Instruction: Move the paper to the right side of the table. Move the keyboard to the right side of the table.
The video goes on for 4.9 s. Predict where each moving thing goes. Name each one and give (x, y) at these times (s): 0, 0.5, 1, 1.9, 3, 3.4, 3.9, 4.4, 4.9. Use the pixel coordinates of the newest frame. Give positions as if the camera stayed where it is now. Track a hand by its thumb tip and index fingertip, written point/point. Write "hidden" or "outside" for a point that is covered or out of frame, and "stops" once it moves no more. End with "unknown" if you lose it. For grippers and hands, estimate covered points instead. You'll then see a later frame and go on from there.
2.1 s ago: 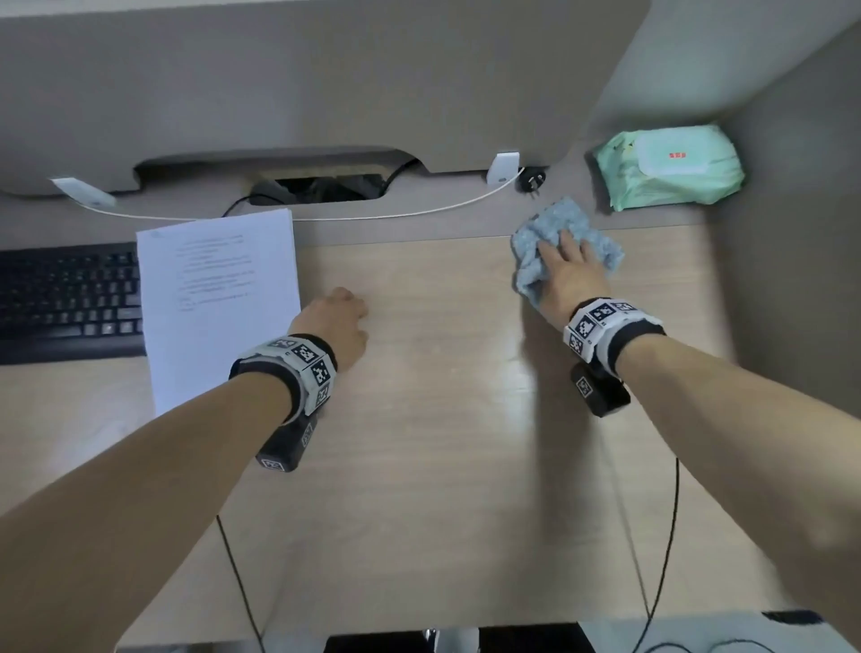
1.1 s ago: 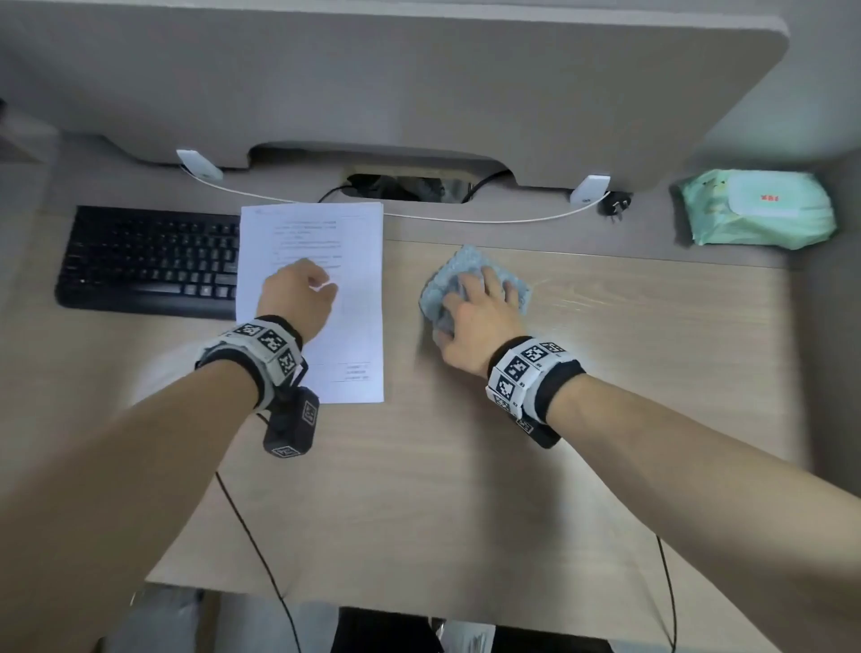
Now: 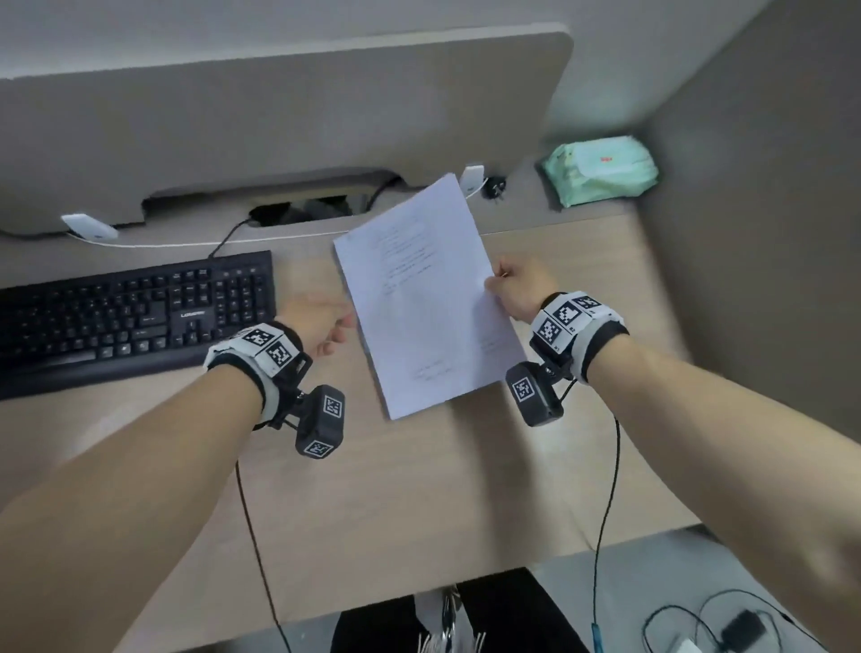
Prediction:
light blue rag: hidden (412, 303) (412, 303) (425, 291) (461, 294) (316, 416) (263, 409) stops
white printed paper: (428, 299) (611, 328) (612, 329) (618, 360) stops
black keyboard: (128, 323) (128, 323) (128, 323) (128, 323) (128, 323) (128, 323) (76, 329) (101, 327) (298, 291)
left hand: (346, 309)/(351, 313) (557, 325)/(549, 327) (579, 326)/(575, 324) (310, 367)/(308, 340) (305, 360)/(307, 344) (246, 355)/(260, 346) (12, 348)/outside outside (144, 286)/(128, 313)
right hand: (492, 286)/(497, 288) (695, 337)/(686, 340) (685, 325)/(690, 318) (411, 317)/(413, 285) (443, 314)/(444, 276) (299, 424)/(306, 368) (229, 295)/(265, 289) (233, 280)/(265, 285) (413, 252)/(433, 267)

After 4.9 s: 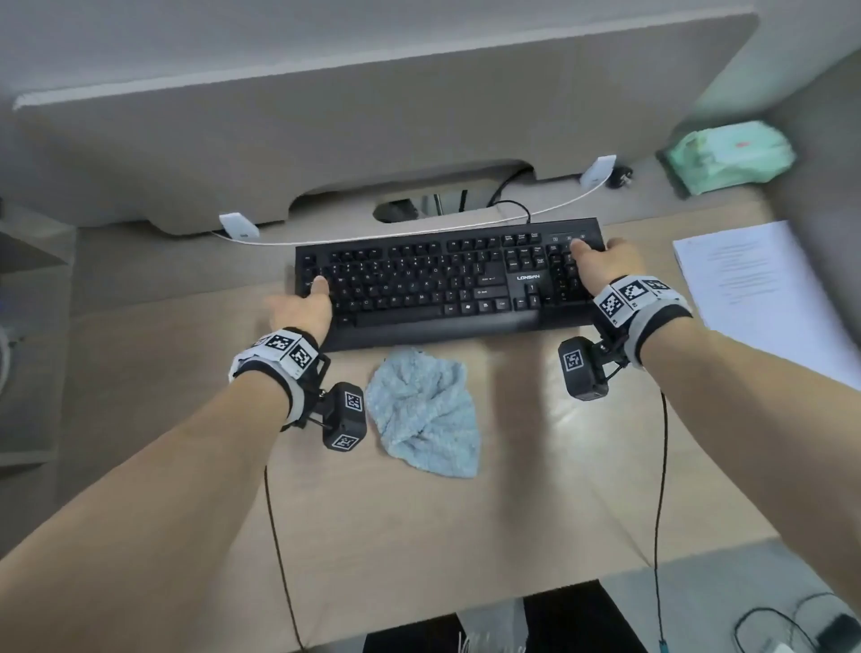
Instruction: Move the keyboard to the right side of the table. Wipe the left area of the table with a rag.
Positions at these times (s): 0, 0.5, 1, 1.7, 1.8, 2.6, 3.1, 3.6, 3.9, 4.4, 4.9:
light blue rag: (424, 411) (424, 411) (424, 411) (424, 411) (424, 411) (448, 289) (494, 245) (485, 239) (392, 279) (340, 336) (316, 322)
black keyboard: (451, 283) (576, 275) (587, 284) (674, 268) stops
left hand: (316, 278)/(291, 306) (543, 268)/(515, 283) (567, 267)/(528, 287) (363, 313)/(359, 327) (319, 338)/(318, 348) (301, 374)/(275, 355) (291, 348)/(268, 343) (290, 350)/(266, 343) (281, 357)/(271, 345) (262, 370)/(261, 345) (150, 406)/(139, 381)
right hand: (577, 240)/(587, 256) (792, 221)/(807, 233) (787, 233)/(804, 242) (499, 300)/(500, 287) (436, 346)/(439, 330) (438, 336)/(425, 292) (481, 272)/(483, 242) (455, 263)/(463, 227) (393, 334)/(377, 294) (339, 399)/(330, 350) (307, 362)/(304, 321)

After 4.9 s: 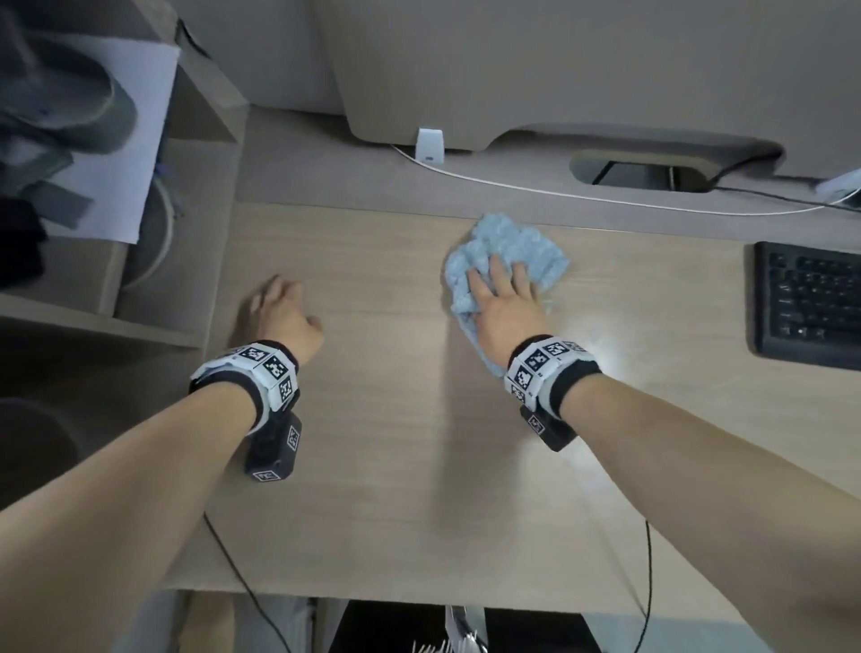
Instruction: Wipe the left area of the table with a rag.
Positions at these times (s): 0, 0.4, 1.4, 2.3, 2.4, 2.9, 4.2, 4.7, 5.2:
light blue rag: (500, 276) (555, 234) (474, 218) (312, 175) (285, 192) (267, 264) (563, 273) (476, 297) (522, 378)
left hand: (308, 320)/(295, 290) (301, 305)/(296, 286) (295, 321)/(299, 281) (257, 343)/(249, 294) (258, 344)/(251, 294) (240, 389)/(232, 359) (318, 364)/(313, 323) (320, 365)/(313, 324) (345, 358)/(332, 324)
right hand: (474, 317)/(477, 271) (516, 249)/(538, 215) (445, 249)/(447, 207) (311, 213)/(292, 176) (288, 239)/(268, 201) (285, 323)/(251, 282) (529, 299)/(540, 260) (464, 335)/(453, 290) (514, 386)/(510, 341)

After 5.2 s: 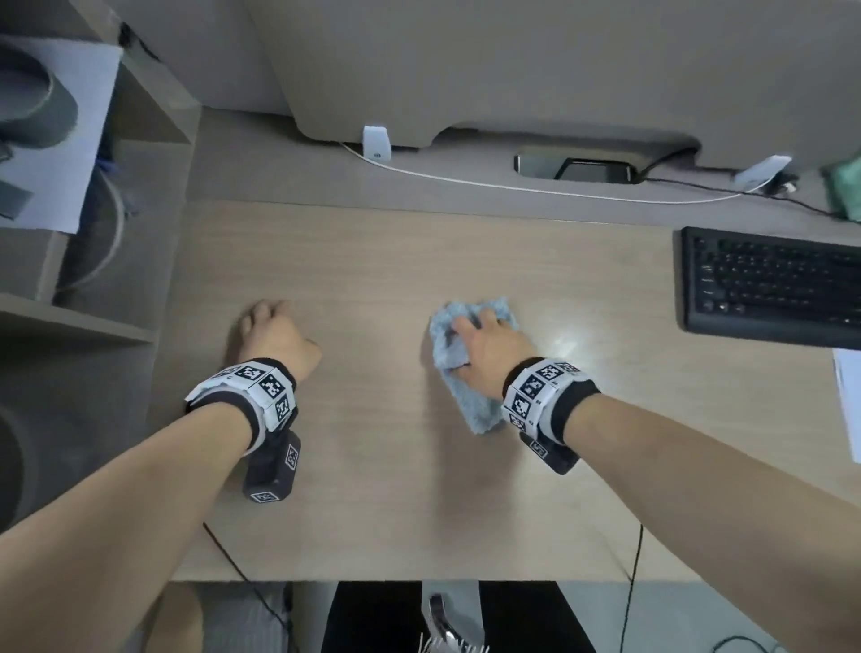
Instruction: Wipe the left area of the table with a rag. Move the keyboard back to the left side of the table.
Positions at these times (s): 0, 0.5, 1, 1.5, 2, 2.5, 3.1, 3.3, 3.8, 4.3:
light blue rag: (471, 361) (558, 421) (558, 421) (558, 421) (558, 421) (558, 421) (558, 421) (558, 421) (541, 422) (267, 456)
black keyboard: (778, 288) (778, 288) (718, 291) (727, 290) (576, 269) (401, 250) (385, 247) stops
left hand: (296, 345)/(284, 313) (605, 309)/(604, 310) (716, 262)/(706, 273) (710, 247)/(682, 262) (497, 218)/(473, 232) (276, 208)/(255, 231) (264, 230)/(241, 224) (289, 235)/(264, 229) (355, 385)/(349, 380) (146, 531)/(151, 520)
right hand: (462, 367)/(457, 325) (723, 339)/(717, 332) outside outside (758, 254)/(765, 284) (525, 223)/(559, 249) (503, 237)/(542, 252) (522, 258)/(560, 267) (532, 421)/(538, 367) (255, 448)/(261, 409)

